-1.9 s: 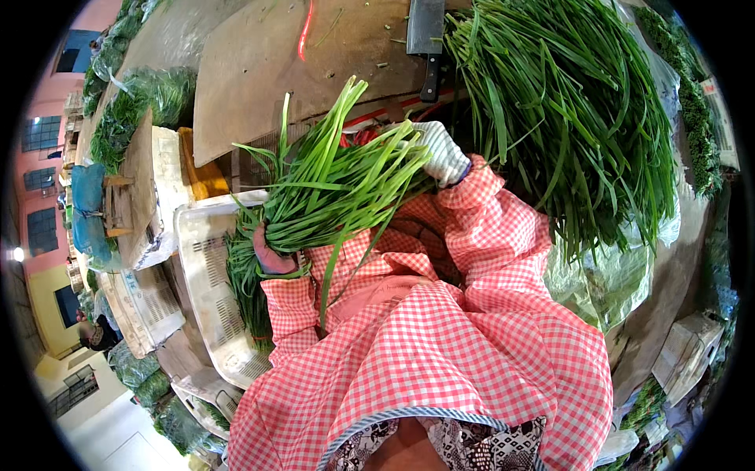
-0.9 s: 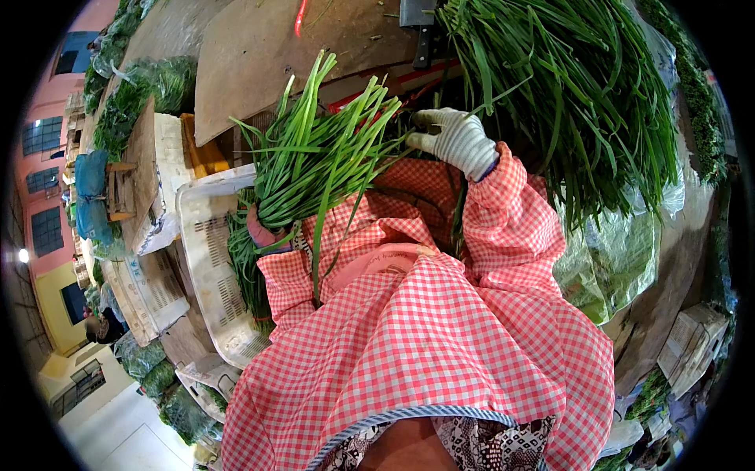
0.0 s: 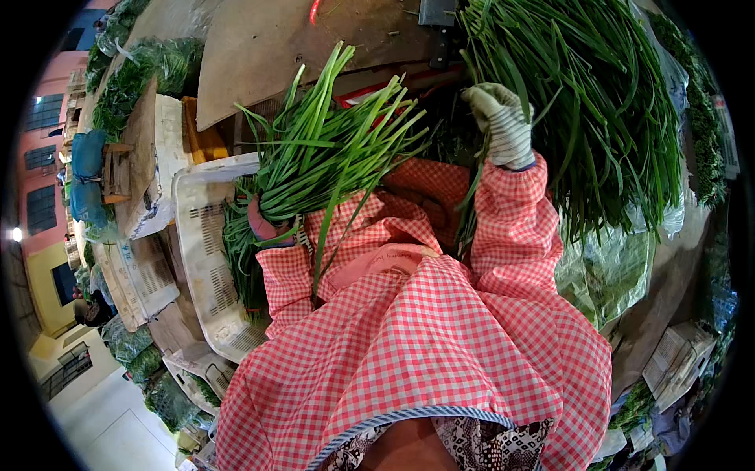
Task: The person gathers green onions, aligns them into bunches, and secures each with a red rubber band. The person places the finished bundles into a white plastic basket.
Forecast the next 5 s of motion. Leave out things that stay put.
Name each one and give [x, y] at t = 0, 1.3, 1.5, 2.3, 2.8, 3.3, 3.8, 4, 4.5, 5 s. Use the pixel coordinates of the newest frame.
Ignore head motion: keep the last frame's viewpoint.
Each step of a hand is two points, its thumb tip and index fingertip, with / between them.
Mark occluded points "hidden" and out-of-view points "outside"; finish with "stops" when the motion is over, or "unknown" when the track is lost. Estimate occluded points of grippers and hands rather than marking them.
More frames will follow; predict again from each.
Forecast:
bunch of green onions: [319, 159] [307, 133] [306, 130] [310, 135] [309, 148] [307, 142] [306, 147] [305, 149] [297, 152] [305, 165]
left hand: [252, 198]/[262, 185] [243, 176]/[256, 159] [244, 175]/[256, 159] [248, 178]/[258, 164] [241, 182]/[252, 168] [239, 178]/[252, 162] [238, 179]/[248, 166] [236, 175]/[245, 161] [228, 168]/[233, 156] [230, 179]/[239, 162]
right hand: [472, 94]/[469, 95] [451, 104]/[458, 89] [431, 111]/[441, 94] [384, 111]/[392, 95] [477, 94]/[481, 95] [409, 72]/[410, 78] [423, 88]/[424, 87] [433, 115]/[433, 111] [433, 128]/[444, 127] [419, 116]/[430, 107]

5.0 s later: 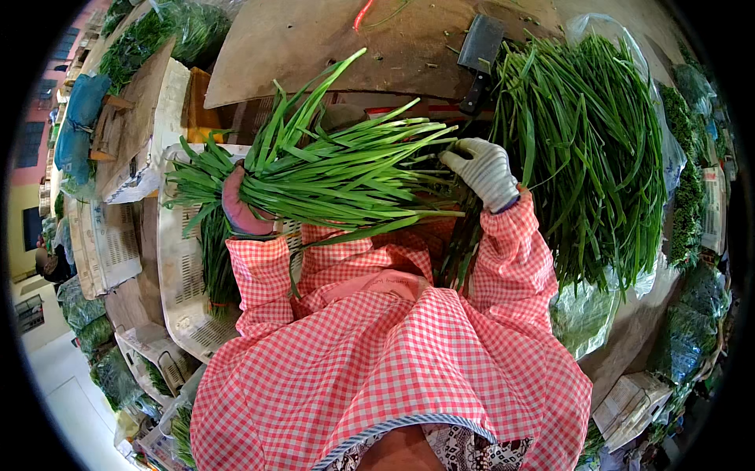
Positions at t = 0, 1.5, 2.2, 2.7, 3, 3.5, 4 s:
bunch of green onions: [319, 174] [293, 195] [305, 197] [301, 191] stops
left hand: [238, 170]/[251, 154] [216, 188]/[233, 170] [223, 190]/[237, 172] [216, 181]/[231, 161] [216, 179]/[229, 160] [221, 181]/[232, 168] [217, 190]/[228, 171]
right hand: [442, 154]/[451, 146] [386, 145]/[383, 134] [456, 141]/[459, 146] [456, 174]/[454, 171] [416, 201]/[423, 199] [424, 186]/[430, 184] [473, 172]/[485, 169]

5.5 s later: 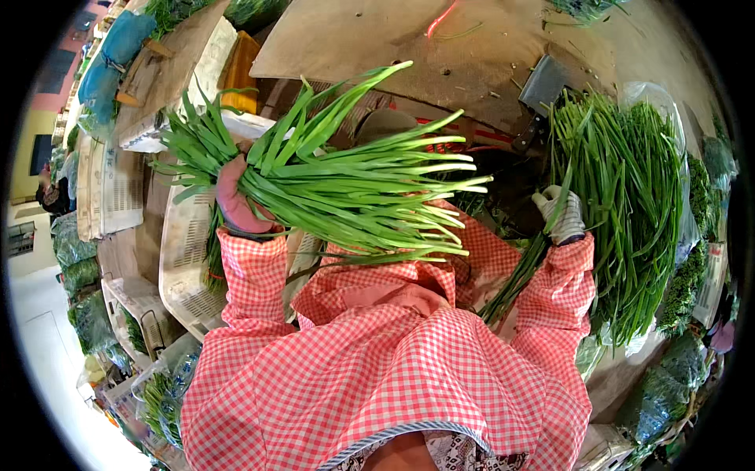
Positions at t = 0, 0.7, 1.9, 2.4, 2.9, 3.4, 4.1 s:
bunch of green onions: [324, 186] [340, 193] [324, 194] [336, 201] [347, 202] stops
few loose green onion stalks: [336, 106] [397, 135] [403, 126] [515, 79] [680, 348] [612, 340] [612, 340]
left hand: [235, 163]/[248, 141] [289, 132]/[305, 125] [274, 160]/[290, 139] [281, 144]/[300, 122] [284, 136]/[297, 131] [285, 127]/[307, 125] [283, 133]/[309, 130]
right hand: [536, 194]/[545, 195] [522, 185]/[526, 185] [459, 137]/[466, 125] [525, 129]/[523, 126] [671, 335]/[678, 333] [566, 241]/[563, 222] [581, 391]/[582, 389]

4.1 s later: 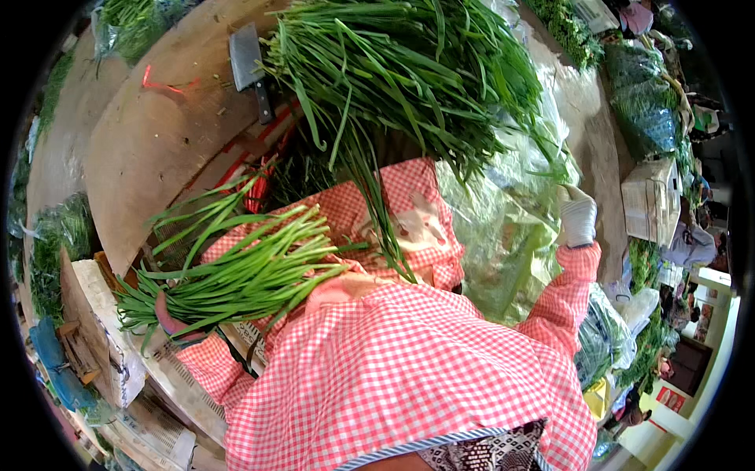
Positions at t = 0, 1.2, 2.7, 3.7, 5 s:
bunch of green onions: [236, 277] [134, 206] [229, 120] [228, 141] [224, 143]
left hand: [160, 293]/[170, 273] [129, 230]/[132, 201] [208, 181]/[223, 156] [255, 204]/[254, 186] [245, 186]/[266, 165]
right hand: [558, 185]/[559, 182] [204, 254]/[192, 217] [204, 73]/[226, 69] [284, 173]/[282, 177] [282, 232]/[300, 233]

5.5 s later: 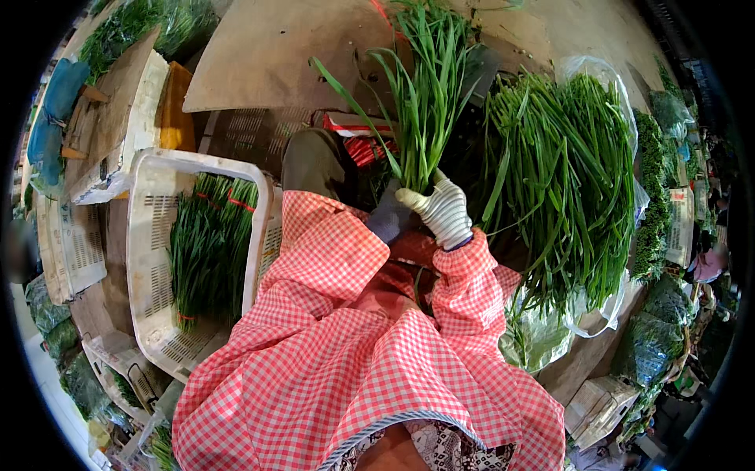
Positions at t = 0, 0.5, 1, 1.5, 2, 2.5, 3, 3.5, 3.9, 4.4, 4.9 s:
bunch of green onions: [427, 106] [446, 98] [480, 102] [522, 76] outside [275, 52] [294, 51] [299, 51] [303, 43] stops
red tie band: [382, 14] [382, 14] [382, 14] [367, 4] [368, 22] [378, 19] stops
left hand: [425, 191]/[423, 169] [449, 228]/[436, 173] [417, 176]/[401, 148] [409, 48]/[402, 40] [367, 74]/[361, 74] [340, 101]/[336, 98] [339, 92]/[338, 84] [290, 89]/[291, 71] [315, 67]/[317, 47] [338, 84]/[339, 55] [336, 55]/[338, 40]
right hand: [396, 195]/[418, 169] [432, 185]/[433, 178] [464, 186]/[465, 185] [509, 186]/[508, 174] [507, 1]/outside [376, 66]/[371, 49] [388, 65]/[392, 41] [419, 66]/[425, 38] [383, 86]/[380, 68] [366, 64]/[361, 58] [394, 56]/[393, 47]

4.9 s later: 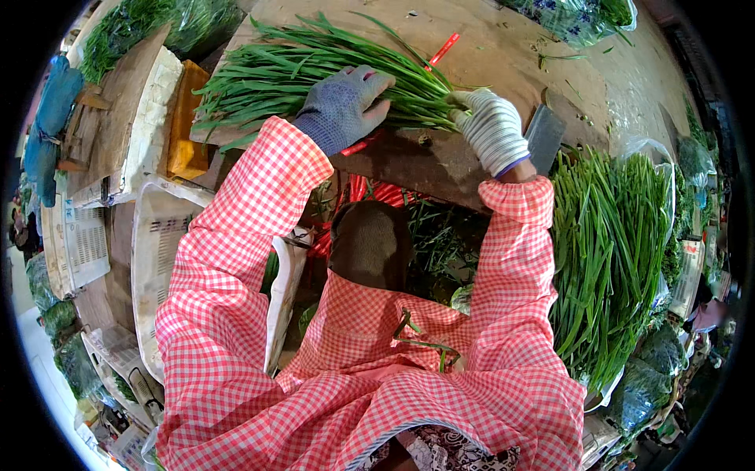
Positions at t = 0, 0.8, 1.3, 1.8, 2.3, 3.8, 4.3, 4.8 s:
bunch of green onions: [336, 77] [337, 82] [334, 82] [357, 84] stops
bunch of green onions: hidden hidden hidden hidden hidden [548, 272] [550, 275] [526, 278]
left hand: [383, 103]/[388, 81] [337, 97]/[312, 53] [314, 172]/[297, 136] [404, 181]/[404, 143] [522, 250]/[517, 219] [560, 217]/[568, 226] [554, 230]/[555, 233] [510, 240]/[517, 237]

